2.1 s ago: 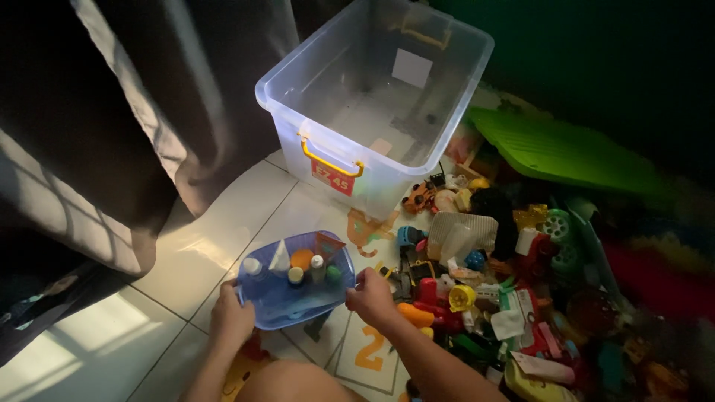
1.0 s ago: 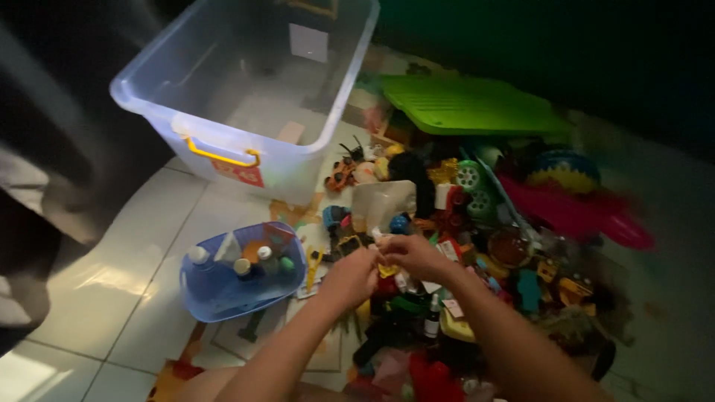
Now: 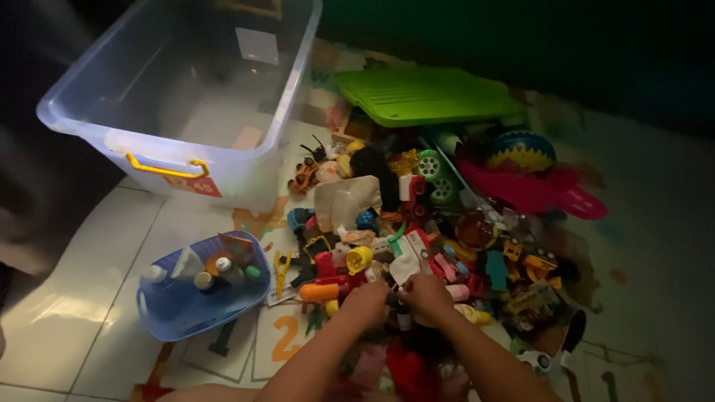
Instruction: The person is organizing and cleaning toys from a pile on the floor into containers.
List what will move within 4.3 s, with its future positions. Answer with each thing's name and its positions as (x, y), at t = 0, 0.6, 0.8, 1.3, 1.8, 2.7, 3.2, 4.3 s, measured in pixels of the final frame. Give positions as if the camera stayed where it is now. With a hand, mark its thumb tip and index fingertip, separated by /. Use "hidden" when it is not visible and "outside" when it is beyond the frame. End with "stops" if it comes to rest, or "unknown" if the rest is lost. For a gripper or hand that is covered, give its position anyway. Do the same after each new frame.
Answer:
small dark bottle with white cap: (402, 313) (231, 283) (178, 292) stops
yellow lotion bottle: (469, 315) (469, 315) (469, 315) (469, 315) (469, 315) (469, 315) (414, 310) (107, 290)
pink tube: (456, 293) (456, 293) (456, 293) (456, 293) (456, 293) hidden hidden (195, 295)
left hand: (384, 309)/(384, 297) (243, 288)/(230, 271) (195, 292)/(176, 281) (191, 293)/(182, 280) (179, 289)/(174, 274) (407, 329)/(405, 309) (422, 311)/(404, 295) (141, 275)/(138, 237)
right hand: (398, 294)/(408, 296) (260, 277)/(257, 271) (222, 288)/(215, 276) (234, 301)/(233, 295) (241, 298)/(238, 292) (408, 304)/(420, 274) (417, 311)/(420, 297) (215, 271)/(220, 266)

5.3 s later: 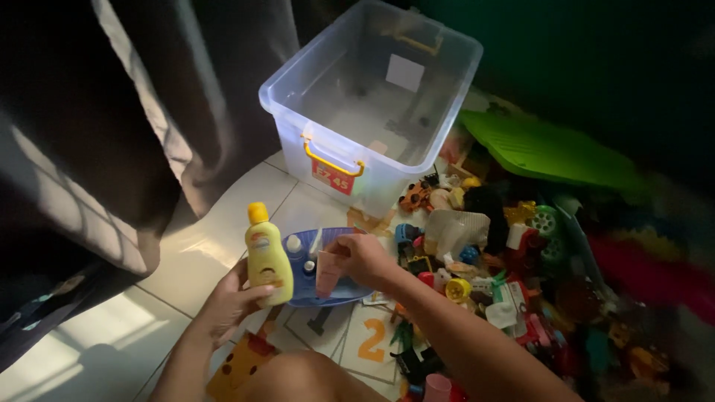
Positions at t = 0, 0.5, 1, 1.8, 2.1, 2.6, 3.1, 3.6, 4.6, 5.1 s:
yellow lotion bottle: (268, 259) (284, 258) (292, 269) (293, 274) (293, 271) stops
pink tube: (327, 274) (317, 277) (312, 285) (313, 286) (313, 284) stops
left hand: (273, 285)/(268, 251) (290, 274)/(276, 254) (301, 273)/(283, 262) (291, 287)/(275, 258) (307, 268)/(313, 249) (421, 285)/(427, 273) (459, 322)/(461, 298) (445, 329)/(443, 311) (457, 274)/(468, 260) (461, 266)/(466, 257)
right hand: (334, 262)/(330, 253) (322, 272)/(327, 268) (321, 277)/(322, 278) (318, 286)/(314, 281) (344, 269)/(341, 266) (443, 272)/(435, 267) (504, 306)/(492, 301) (519, 337)/(510, 330) (493, 299)/(478, 267) (511, 300)/(503, 290)

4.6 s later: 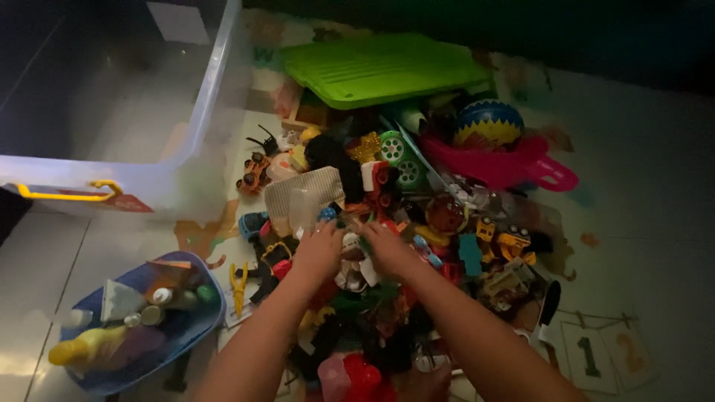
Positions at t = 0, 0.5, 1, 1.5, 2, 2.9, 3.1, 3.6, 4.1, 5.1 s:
green, white and red packet: (390, 262) (395, 261) (399, 261) (398, 265) (396, 269) (390, 277) (390, 277) (390, 277) (397, 248) (397, 281)
left hand: (335, 247)/(341, 227) (343, 233)/(346, 220) (336, 231)/(336, 221) (342, 227)/(337, 224) (336, 212)/(334, 202) (157, 344)/(150, 326) (163, 351)/(156, 336) (231, 306)/(219, 303) (336, 251)/(337, 233) (339, 260)/(336, 248)
right hand: (379, 256)/(355, 230) (398, 249)/(388, 241) (416, 239)/(400, 240) (396, 233)/(396, 240) (383, 243)/(388, 237) (193, 350)/(169, 325) (195, 354)/(169, 336) (267, 281)/(260, 280) (354, 267)/(350, 231) (364, 269)/(366, 262)

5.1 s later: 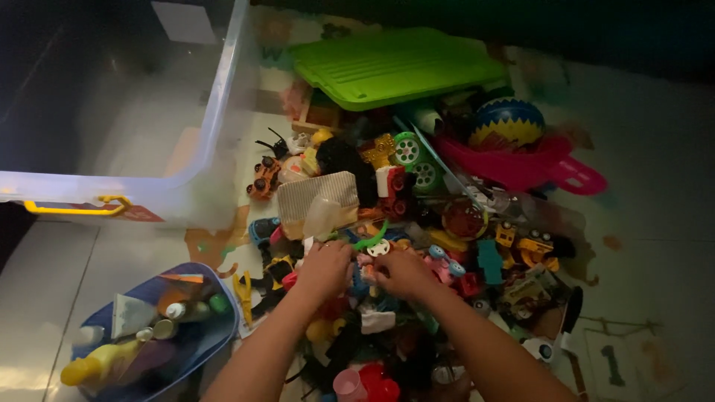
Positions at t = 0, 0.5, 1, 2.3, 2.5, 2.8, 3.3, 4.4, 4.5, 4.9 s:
red and orange water gun: (304, 315) (304, 315) (304, 315) (304, 315) (304, 315) (304, 315) (304, 315) (313, 293) (310, 292) (325, 264)
green, white and red packet: (412, 289) (413, 306) (413, 304) (421, 283) stops
left hand: (352, 266)/(348, 254) (346, 289)/(351, 254) (349, 273)/(352, 258) (227, 317)/(217, 313) (199, 319)/(197, 321) (224, 323)/(201, 325) (293, 295)/(282, 285) (264, 269)/(271, 266) (270, 275)/(275, 272) (269, 307)/(271, 300)
right hand: (377, 274)/(379, 267) (373, 253)/(369, 237) (377, 265)/(369, 248) (290, 317)/(287, 311) (300, 324)/(297, 316) (320, 319)/(319, 314) (340, 293)/(341, 283) (316, 287)/(324, 265) (316, 285)/(324, 259) (341, 268)/(352, 255)

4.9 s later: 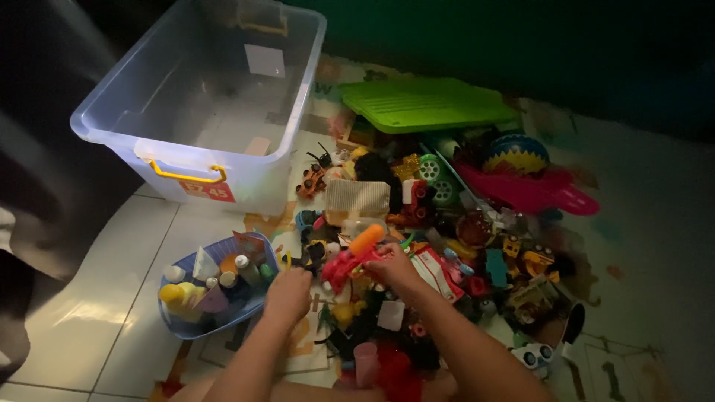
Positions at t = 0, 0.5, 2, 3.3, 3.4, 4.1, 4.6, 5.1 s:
blue plastic basket: (218, 287) (185, 296) (141, 304) stops
red and orange water gun: (353, 257) (367, 252) (356, 255) (288, 260) (292, 258) (313, 226) (278, 143) (205, 144)
left hand: (304, 289)/(306, 283) (273, 291)/(272, 287) (330, 299)/(319, 276) (175, 316)/(176, 304) (168, 320)/(168, 315) (274, 246)/(270, 231) (235, 144)/(227, 141) (215, 150)/(214, 139)
right hand: (367, 261)/(377, 253) (373, 263)/(374, 261) (364, 268)/(367, 260) (301, 275)/(300, 259) (305, 273)/(304, 258) (332, 232)/(329, 227) (321, 153)/(321, 147) (297, 168)/(291, 145)

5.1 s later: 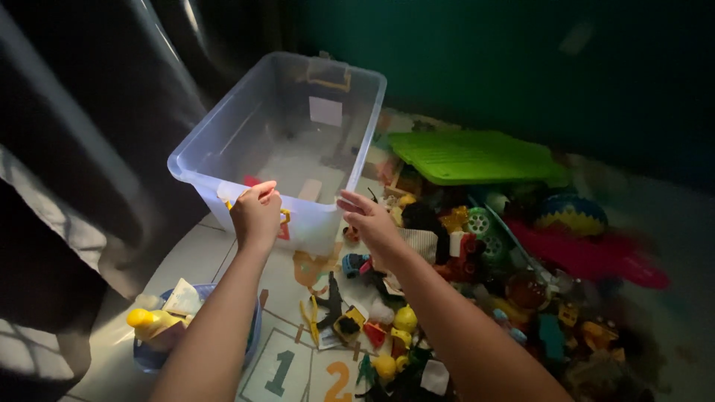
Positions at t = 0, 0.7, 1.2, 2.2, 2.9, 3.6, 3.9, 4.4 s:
yellow rubber duck: (404, 320) (404, 320) (404, 320) hidden (393, 322) (385, 298) (367, 237) (300, 169)
small black and yellow toy: (349, 325) (349, 325) (336, 325) (366, 312) hidden hidden hidden hidden
left hand: (272, 193)/(271, 182) (334, 301)/(332, 283) (314, 340)/(317, 324) (356, 298)/(360, 306) (365, 341)/(353, 320) (379, 304)/(368, 291) (369, 250)/(349, 228) (304, 178)/(288, 146)
right hand: (346, 216)/(340, 192) (354, 267)/(345, 259) (326, 337)/(330, 315) (376, 311)/(374, 301) (395, 345)/(395, 304) (375, 319)/(391, 288) (365, 264)/(380, 236) (316, 219)/(311, 170)

